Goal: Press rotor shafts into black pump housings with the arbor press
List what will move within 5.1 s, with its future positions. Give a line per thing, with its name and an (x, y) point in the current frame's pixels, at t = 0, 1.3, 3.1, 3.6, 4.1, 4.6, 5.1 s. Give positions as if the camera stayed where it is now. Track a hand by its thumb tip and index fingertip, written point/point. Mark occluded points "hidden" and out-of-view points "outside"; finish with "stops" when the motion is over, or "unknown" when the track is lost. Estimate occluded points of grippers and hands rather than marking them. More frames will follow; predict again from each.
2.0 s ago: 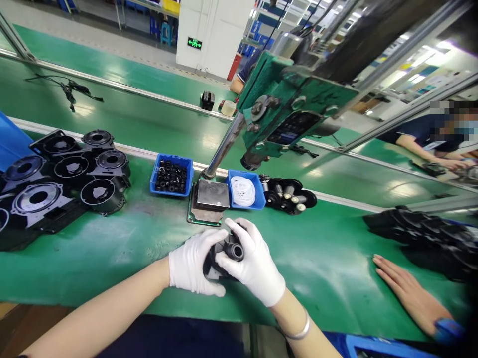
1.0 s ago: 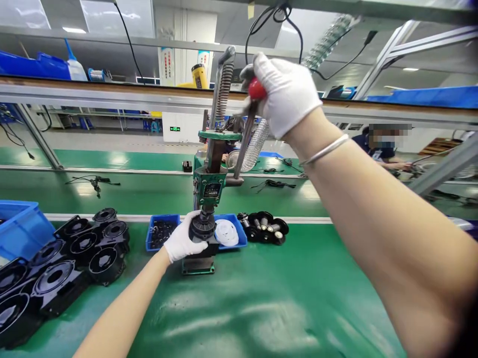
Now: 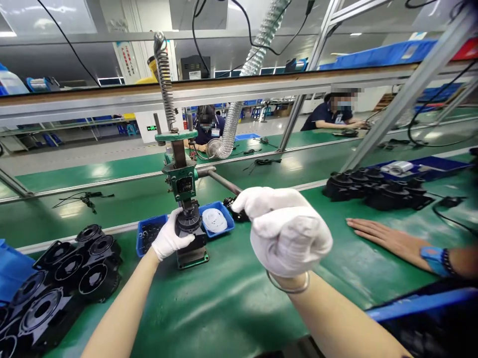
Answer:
black pump housing with outlet cover: (189, 223) (203, 291) (271, 269) (313, 209) hidden hidden hidden
press lever with red knob: (230, 187) (204, 119) stops
left hand: (195, 235)/(184, 209) (199, 308)/(199, 266) (249, 268)/(253, 256) (245, 259)/(254, 254) (245, 258)/(256, 257) stops
right hand: (306, 201)/(260, 219) (230, 273)/(221, 254) (263, 283)/(278, 250) (311, 211)/(323, 204) (299, 217)/(304, 213) (261, 201)/(263, 204) (263, 191)/(267, 190)

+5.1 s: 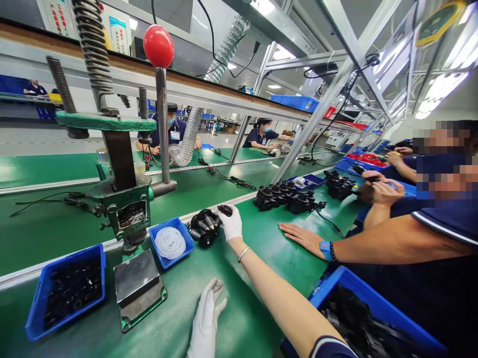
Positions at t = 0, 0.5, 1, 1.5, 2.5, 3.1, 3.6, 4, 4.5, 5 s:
rotor shaft with black impeller: (224, 212) (210, 274) (163, 344) (160, 351) outside (173, 357) (171, 356) outside (169, 355) outside
left hand: (205, 292)/(214, 278) (208, 290)/(207, 277) outside/(165, 330) outside/(163, 339) outside outside/(174, 346) outside/(171, 347) outside/(174, 354) (157, 353)/(158, 342) outside
right hand: (219, 205)/(222, 203) (209, 269)/(208, 257) outside/(176, 298) outside/(171, 314) outside outside/(180, 316) (196, 350)/(184, 314) outside/(183, 350) outside/(173, 329) outside

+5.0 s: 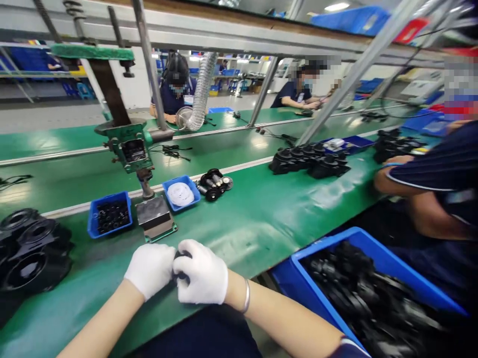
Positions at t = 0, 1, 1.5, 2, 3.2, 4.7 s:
rotor shaft with black impeller: (178, 266) (183, 256) (186, 264) (184, 259) (185, 268) (177, 278)
left hand: (169, 260)/(168, 267) (177, 261)/(172, 237) (173, 272)/(180, 262) (176, 268)/(173, 253) (180, 277)/(173, 265) (181, 287)/(178, 263)
right hand: (182, 278)/(176, 274) (194, 259)/(194, 246) (193, 266)/(192, 253) (193, 260)/(196, 247) (196, 267)/(193, 259) (189, 261)/(174, 273)

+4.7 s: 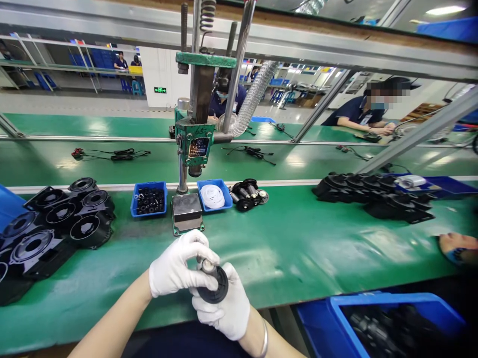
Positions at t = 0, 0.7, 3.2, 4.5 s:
rotor shaft with black impeller: (211, 277) (214, 261) (201, 239) (206, 235)
left hand: (218, 288)/(217, 264) (219, 262)/(206, 239) (194, 227)/(189, 235) (174, 210)/(174, 229)
right hand: (222, 265)/(206, 272) (222, 259)/(209, 260) (212, 242)/(206, 231) (211, 232)/(204, 225)

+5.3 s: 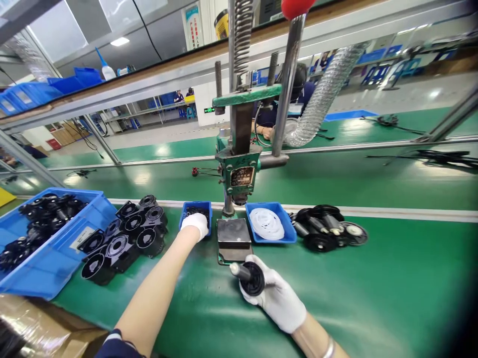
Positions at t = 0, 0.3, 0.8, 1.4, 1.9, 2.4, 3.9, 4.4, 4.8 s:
small black bushing: hidden (207, 230) (225, 258) (214, 249) (217, 250) hidden (229, 264) (231, 265) (234, 264)
left hand: (212, 225)/(208, 223) (212, 226)/(207, 224) (226, 255)/(222, 241) (209, 232)/(215, 241) (215, 240)/(219, 242) (223, 245)/(218, 243) (229, 261)/(226, 256) (231, 262)/(227, 245) (234, 271)/(229, 246)
right hand: (256, 278)/(251, 265) (259, 278)/(251, 262) (260, 279)/(253, 261) (260, 277)/(253, 261) (260, 276)/(253, 260) (260, 277)/(252, 261) (258, 281)/(264, 269) (262, 291)/(270, 282) (264, 288)/(273, 282)

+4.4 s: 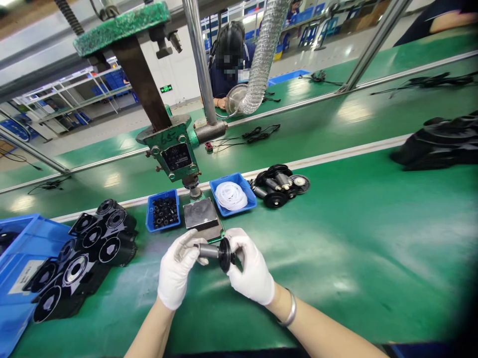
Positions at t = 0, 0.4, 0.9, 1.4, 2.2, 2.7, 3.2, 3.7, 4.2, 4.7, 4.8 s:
rotor shaft with black impeller: (217, 253) (219, 253) (218, 253) (220, 245) (229, 245) (253, 260) (284, 270) (276, 283) (223, 314) (231, 324) (231, 323)
small black bushing: (197, 250) (198, 248) (197, 249) (203, 240) (212, 236) (231, 250) (258, 254) (248, 267) (196, 307) hidden hidden
black pump housing: (116, 252) (116, 252) (116, 252) (111, 256) hidden hidden hidden (184, 284) (177, 307) (198, 319) (198, 317)
left hand: (196, 248)/(193, 231) (198, 257)/(193, 231) (196, 260)/(192, 229) (115, 259)/(105, 256) (144, 267)/(153, 246) unknown
right hand: (229, 263)/(232, 254) (230, 260)/(235, 254) (226, 257)/(233, 253) (227, 251)/(233, 237) (239, 254)/(242, 239) (268, 272)/(274, 250) (294, 290)/(307, 269) (290, 304)/(303, 281) (238, 321)/(253, 317) (237, 341)/(234, 330) (237, 340)/(235, 330)

